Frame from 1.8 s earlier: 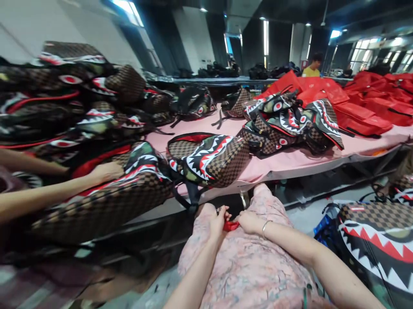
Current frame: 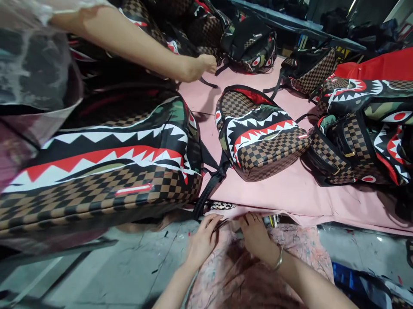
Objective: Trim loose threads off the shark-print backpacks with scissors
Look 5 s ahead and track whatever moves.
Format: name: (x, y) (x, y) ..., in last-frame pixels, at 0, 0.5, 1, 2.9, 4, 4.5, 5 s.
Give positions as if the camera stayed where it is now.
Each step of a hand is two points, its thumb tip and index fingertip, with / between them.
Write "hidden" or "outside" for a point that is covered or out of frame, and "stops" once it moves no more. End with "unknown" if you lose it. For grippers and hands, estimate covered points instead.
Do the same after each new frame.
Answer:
shark-print checkered backpack: (259, 133) (259, 133) (259, 133) (259, 133) (259, 133) (256, 136) (250, 148)
black thread snips with red cloth: (218, 225) (218, 226) (219, 225) (287, 260) (287, 266) (299, 264) (313, 262)
left hand: (213, 231)/(223, 217) (212, 232)/(221, 219) (214, 230)/(222, 217) (208, 222)/(214, 205) (211, 226)/(216, 212) (259, 181)/(257, 165) (254, 191)/(262, 180)
right hand: (245, 233)/(240, 219) (232, 212)/(236, 219) (246, 213)/(250, 218) (287, 247)/(286, 252) (282, 248)/(281, 253) unknown

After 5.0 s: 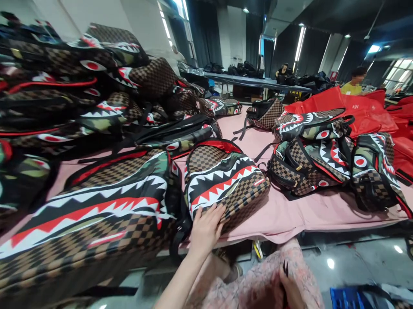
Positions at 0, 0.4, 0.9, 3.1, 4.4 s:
shark-print checkered backpack: (225, 183) (222, 190) hidden (245, 229) (237, 230)
black thread snips with red cloth: (288, 277) (296, 269) (315, 263) (292, 206) (292, 194)
left hand: (221, 219)/(228, 208) (217, 216)/(219, 207) unknown

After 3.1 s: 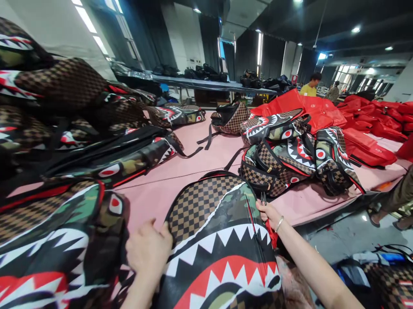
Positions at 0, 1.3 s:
black thread snips with red cloth: (265, 210) (264, 198)
left hand: (171, 219)/(170, 221) (236, 196)/(238, 199)
right hand: (254, 203)/(259, 206) (248, 199)/(249, 196)

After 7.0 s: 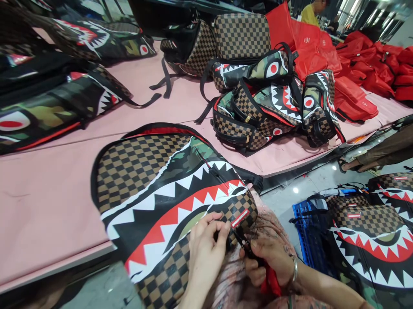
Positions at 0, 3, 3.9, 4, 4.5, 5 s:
shark-print checkered backpack: (173, 209) (172, 218) stops
black thread snips with red cloth: (250, 249) (242, 219) (244, 217) (243, 217) (253, 204) (256, 198)
left hand: (227, 223)/(227, 233) (205, 274)/(208, 276) (215, 265)/(218, 263) (214, 266)/(217, 264) (213, 268)/(216, 266) (216, 264)/(217, 262)
right hand: (252, 243)/(243, 258) (248, 213)/(242, 217) (252, 221)/(243, 218) (253, 221)/(243, 218) (258, 204)/(253, 203) (258, 201)/(254, 201)

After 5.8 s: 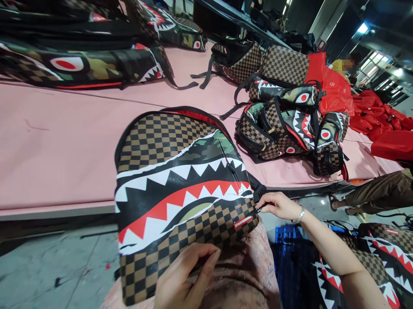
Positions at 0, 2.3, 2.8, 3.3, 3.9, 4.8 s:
shark-print checkered backpack: (185, 199) (189, 196) (199, 188) (183, 201) stops
black thread snips with red cloth: (261, 209) (256, 221) (286, 194) (190, 238) (212, 238) (165, 248)
left hand: (216, 257)/(216, 257) (180, 259)/(201, 227) (181, 244)/(183, 224) (191, 284)/(195, 290) outside/(53, 304) (86, 305)/(95, 269)
right hand: (259, 211)/(256, 210) (255, 205)/(250, 208) (269, 194)/(271, 174) (203, 235)/(172, 241) (220, 239)/(195, 241) (130, 262)/(147, 271)

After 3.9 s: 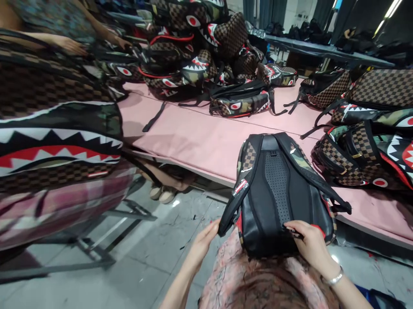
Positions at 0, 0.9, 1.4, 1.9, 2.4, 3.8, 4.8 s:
black thread snips with red cloth: (294, 232) (274, 220) (270, 220) (275, 228) (259, 235) (262, 209) (247, 215)
left hand: (220, 225)/(222, 222) (247, 229)/(245, 213) (256, 238)/(252, 229) (240, 235)/(239, 236) (243, 236)/(241, 237) (252, 234)/(234, 215) (233, 225)/(236, 222)
right hand: (300, 237)/(283, 227) (261, 218)/(265, 229) (256, 218)/(263, 229) (273, 233)/(270, 221) (265, 241)/(260, 229) (248, 213)/(248, 209) (250, 217)/(247, 210)

